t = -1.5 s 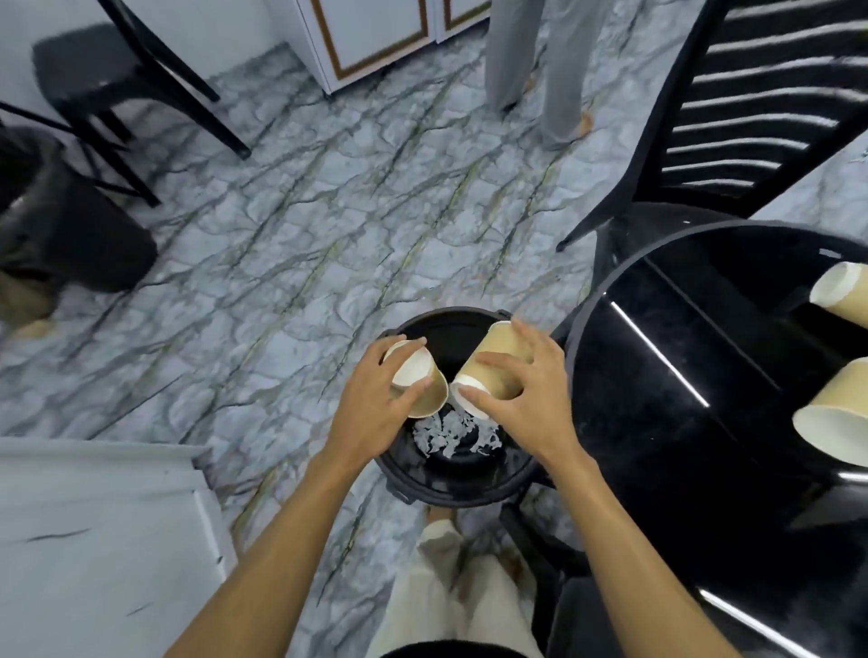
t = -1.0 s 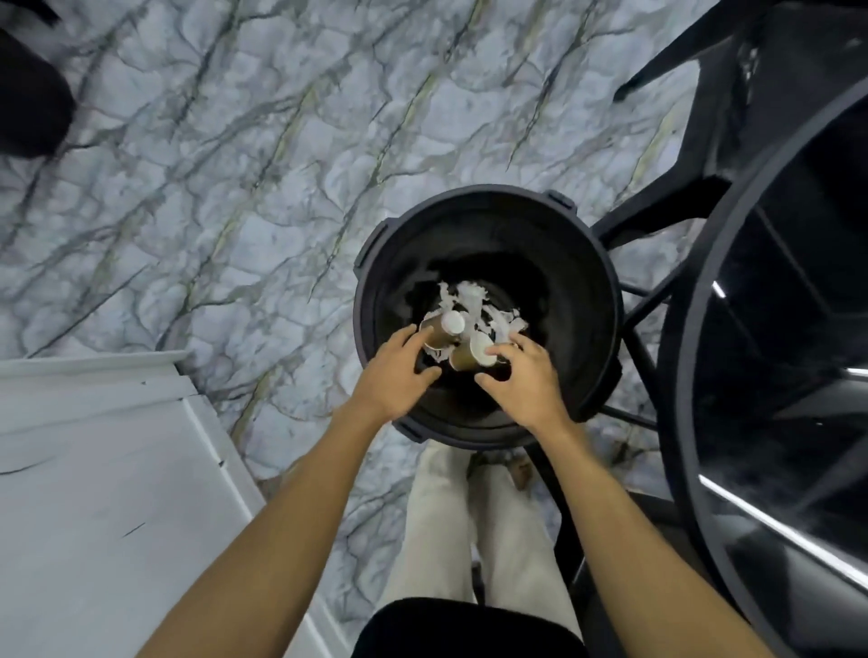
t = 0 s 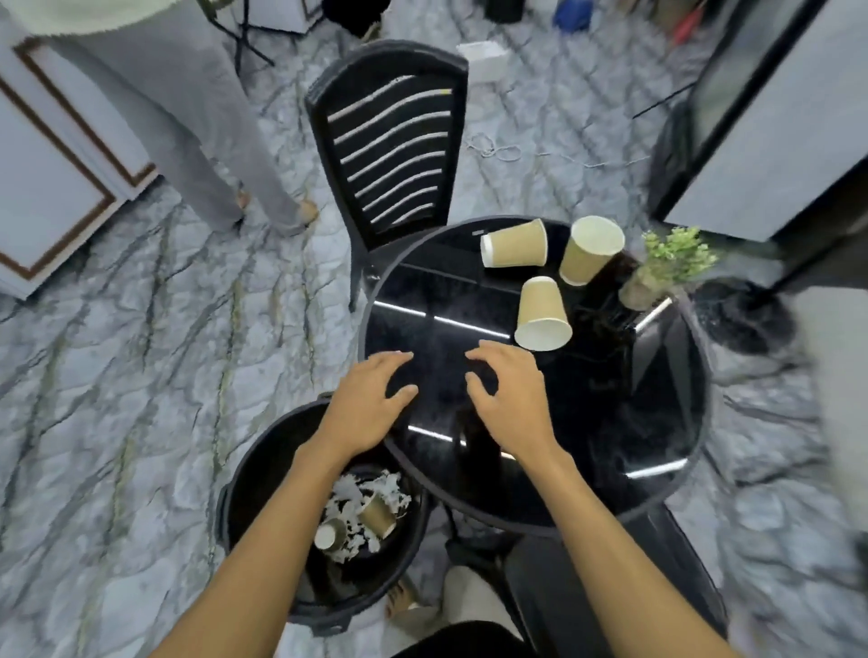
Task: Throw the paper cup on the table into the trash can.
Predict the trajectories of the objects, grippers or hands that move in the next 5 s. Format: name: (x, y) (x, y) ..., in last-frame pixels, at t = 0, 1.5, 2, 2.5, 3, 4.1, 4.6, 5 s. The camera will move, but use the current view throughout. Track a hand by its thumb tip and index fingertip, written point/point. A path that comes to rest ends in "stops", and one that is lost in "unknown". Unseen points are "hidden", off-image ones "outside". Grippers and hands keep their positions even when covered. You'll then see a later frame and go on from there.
tan paper cup: (515, 246) (504, 269) (454, 294) (305, 388) (290, 496) (360, 485) stops
tan paper cup: (541, 313) (545, 322) (521, 309) (389, 332) (325, 430) (389, 501) stops
left hand: (413, 384)/(410, 350) (518, 265)/(524, 217) (476, 284)/(468, 230) (312, 380)/(267, 330) (254, 493)/(207, 469) (283, 396)/(260, 368) (477, 327)/(470, 291) (507, 305)/(500, 279)
right hand: (468, 375)/(465, 355) (535, 313)/(543, 287) (514, 305)/(520, 277) (370, 348)/(363, 313) (275, 457)/(273, 428) (314, 390)/(319, 359) (527, 337)/(552, 305) (567, 285)/(591, 257)

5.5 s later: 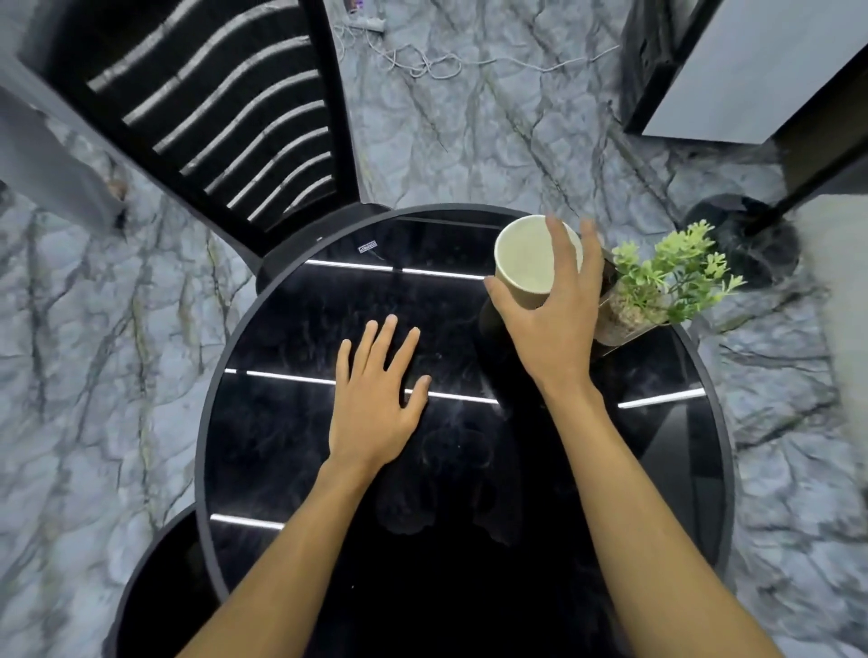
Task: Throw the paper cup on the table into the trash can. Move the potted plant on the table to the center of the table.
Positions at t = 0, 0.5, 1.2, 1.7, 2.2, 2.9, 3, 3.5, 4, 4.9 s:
tan paper cup: (534, 261) (527, 274) (239, 473) outside (163, 648) outside hidden hidden hidden hidden
small potted plant: (658, 290) (658, 290) (658, 290) (658, 290) (658, 290) (658, 290) (658, 290) (658, 290) (648, 279) (559, 327)
left hand: (421, 375)/(410, 329) (421, 377)/(410, 332) (139, 591)/(120, 538) outside outside (209, 547)/(205, 478) (289, 516)/(288, 450) (448, 392)/(445, 345) (445, 376)/(441, 334) (418, 406)/(415, 359)
right hand: (489, 276)/(549, 217) (487, 285)/(521, 234) (178, 532)/(212, 429) outside/(16, 637) outside/(145, 655) (289, 565)/(312, 499) (378, 541)/(408, 478) (594, 394)/(645, 360) (608, 307)/(674, 294) (523, 366)/(589, 337)

